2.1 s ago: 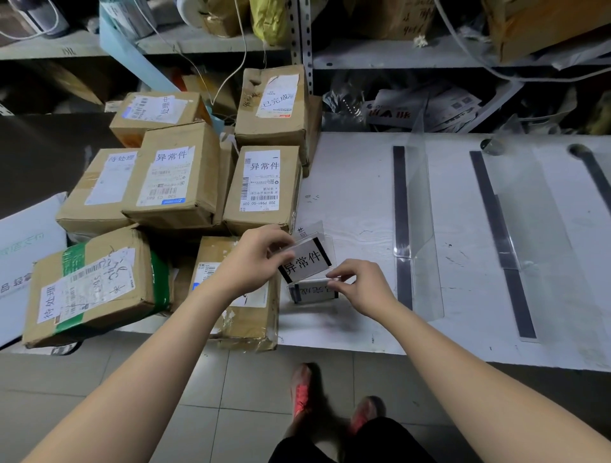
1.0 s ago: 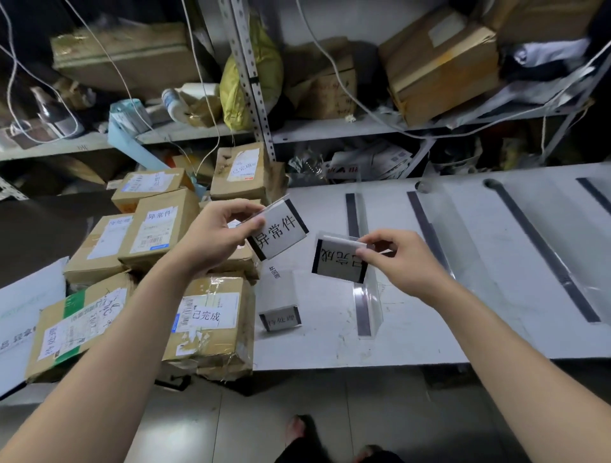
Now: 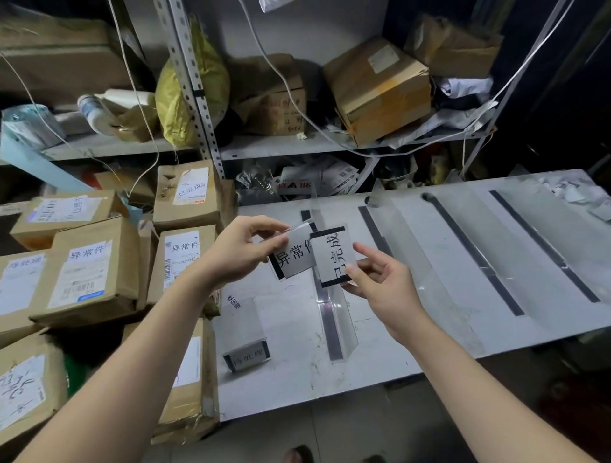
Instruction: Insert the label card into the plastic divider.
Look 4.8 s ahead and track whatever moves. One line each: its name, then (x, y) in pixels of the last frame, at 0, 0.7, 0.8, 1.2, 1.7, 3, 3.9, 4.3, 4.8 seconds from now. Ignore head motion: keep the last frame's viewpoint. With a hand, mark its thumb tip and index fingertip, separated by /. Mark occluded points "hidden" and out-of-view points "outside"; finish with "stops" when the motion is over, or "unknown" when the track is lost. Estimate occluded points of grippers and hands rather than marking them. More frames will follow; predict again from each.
label holder marked 异常件: (293, 252) (431, 241) (470, 231) (516, 199) (477, 166) (427, 167) (534, 184) (511, 199) (545, 182)
label holder marked 已完成: (332, 256) (428, 250) (458, 246) (522, 218) (475, 200) (410, 219) stops
left hand: (285, 237)/(290, 231) (401, 227)/(401, 222) (426, 220)/(424, 216) (464, 196)/(463, 191) (438, 168)/(435, 164) (392, 177)/(391, 174) (511, 186)/(507, 188) (488, 201)/(485, 202) (501, 188)/(486, 177)
right hand: (350, 267)/(353, 244) (445, 267)/(454, 226) (472, 264)/(483, 228) (538, 223)/(557, 219) (485, 202)/(482, 199) (421, 215)/(422, 211) (572, 198)/(570, 191) (563, 200)/(559, 193) (536, 203)/(529, 193)

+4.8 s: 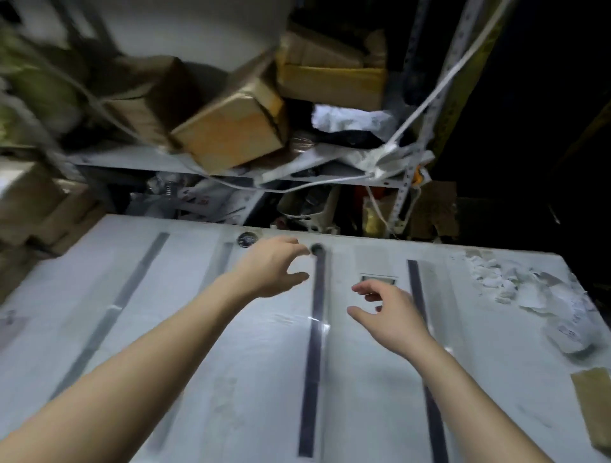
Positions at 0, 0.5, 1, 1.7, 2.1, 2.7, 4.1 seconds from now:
label holder marked 待处理: outside outside outside outside outside outside (56, 301)
left hand: (308, 272)/(308, 249) outside outside outside outside outside outside
right hand: (349, 308)/(351, 289) (5, 397)/(15, 355) outside outside outside outside (62, 304)/(63, 295)

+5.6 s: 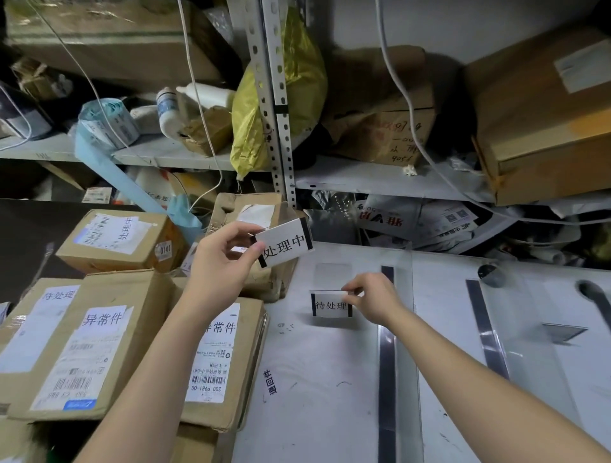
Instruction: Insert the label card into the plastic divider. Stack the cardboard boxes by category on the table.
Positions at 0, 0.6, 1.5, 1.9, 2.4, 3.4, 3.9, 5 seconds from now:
label holder marked 待处理: (331, 305) (337, 317) stops
label holder marked 处理中: (284, 242) (315, 257) (494, 335) (458, 328) stops
异常件 cardboard box with blue-marked label: (94, 346) (94, 346) (94, 346) (94, 346) (94, 346) (94, 346) (94, 346) (54, 347)
left hand: (262, 244)/(261, 233) (295, 260)/(297, 247) (491, 330)/(500, 333) (447, 324)/(451, 328) (452, 326)/(451, 317) outside (27, 461)/outside (18, 384)/(12, 339)
right hand: (344, 296)/(344, 293) (358, 303)/(358, 292) outside outside outside outside/(335, 440) (183, 441)/(208, 370) (85, 374)/(115, 322)

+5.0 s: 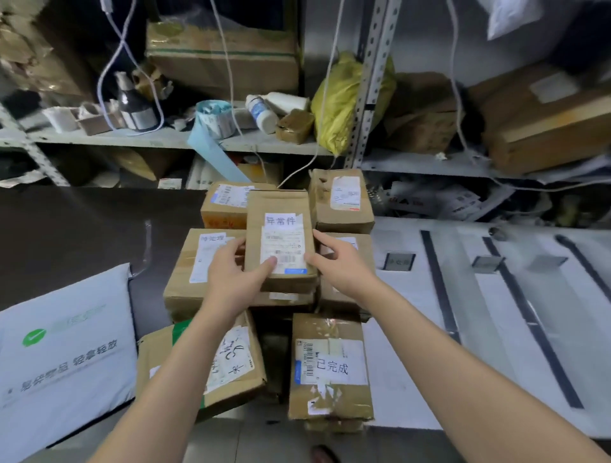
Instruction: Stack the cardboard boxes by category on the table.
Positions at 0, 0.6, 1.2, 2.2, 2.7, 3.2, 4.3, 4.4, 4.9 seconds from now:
异常件 cardboard box with blue-marked label: (281, 241) (468, 244) outside outside outside outside stops
left hand: (275, 256)/(253, 236) (475, 272)/(448, 239) outside outside outside outside (376, 435)/(327, 408) (313, 435)/(264, 410) (141, 407)/(100, 392)
right hand: (308, 254)/(310, 229) (514, 278)/(518, 240) outside outside outside outside (448, 333)/(421, 288) (399, 329)/(374, 286) (265, 340)/(256, 302)

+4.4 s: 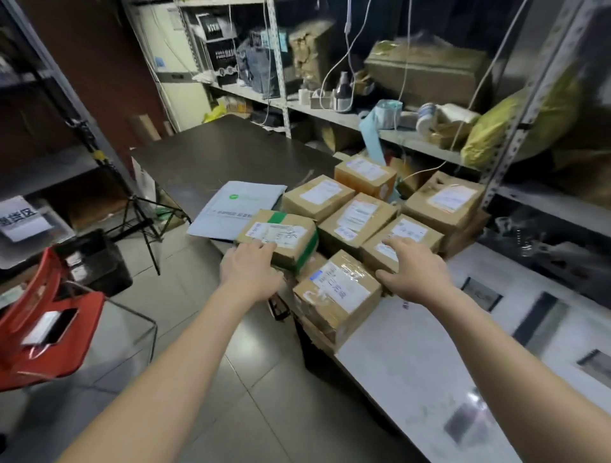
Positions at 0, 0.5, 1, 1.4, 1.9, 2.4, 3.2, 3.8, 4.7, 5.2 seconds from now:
cardboard box with green tape: (278, 237) (278, 237) (276, 237) (281, 234) (379, 285) (465, 309) (453, 325) stops
small 异常件 cardboard box with barcode label: (403, 239) (403, 239) (403, 239) (403, 239) (403, 239) (403, 239) (403, 239) (403, 239) (403, 244) (507, 288)
left hand: (283, 266)/(274, 242) (241, 227)/(234, 214) (249, 235)/(252, 229) (252, 220)/(256, 208) (364, 243)/(371, 231) (461, 292)/(467, 266) (444, 312)/(451, 295) (450, 270)/(449, 255) (395, 244)/(390, 233) (498, 283)/(491, 269)
right hand: (378, 268)/(384, 235) (306, 237)/(318, 218) (284, 237)/(313, 229) (298, 241)/(332, 238) (398, 293)/(444, 286) (493, 315)/(514, 314) (463, 329)/(477, 331) (487, 290)/(503, 266) (403, 250)/(418, 247) (509, 298)/(528, 297)

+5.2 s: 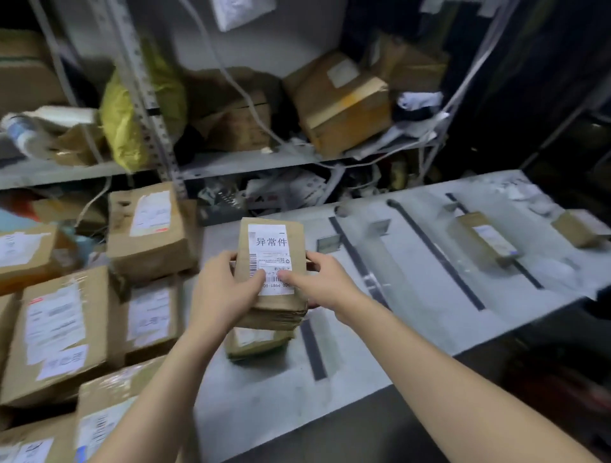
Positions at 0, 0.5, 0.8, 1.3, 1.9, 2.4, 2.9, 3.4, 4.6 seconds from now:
small 异常件 cardboard box with barcode label: (272, 267) (532, 258) (588, 247) (540, 228) (496, 219) stops
taped 已完成 cardboard box: (119, 410) (119, 410) (119, 410) (119, 410) (119, 410) (119, 410) (119, 410) (119, 410) (218, 373)
left hand: (265, 270)/(248, 260) (560, 263)/(526, 246) (606, 247)/(578, 237) (552, 227)/(536, 222) (514, 221)/(501, 216) (499, 228)/(474, 218) (364, 375)/(331, 364) outside (198, 405)/(170, 380)
right hand: (279, 273)/(285, 258) (565, 263)/(556, 248) outside/(610, 239) (558, 226)/(552, 219) (518, 219)/(509, 210) (500, 214)/(488, 197) (405, 293)/(381, 257) (235, 357)/(218, 320) (239, 390)/(250, 352)

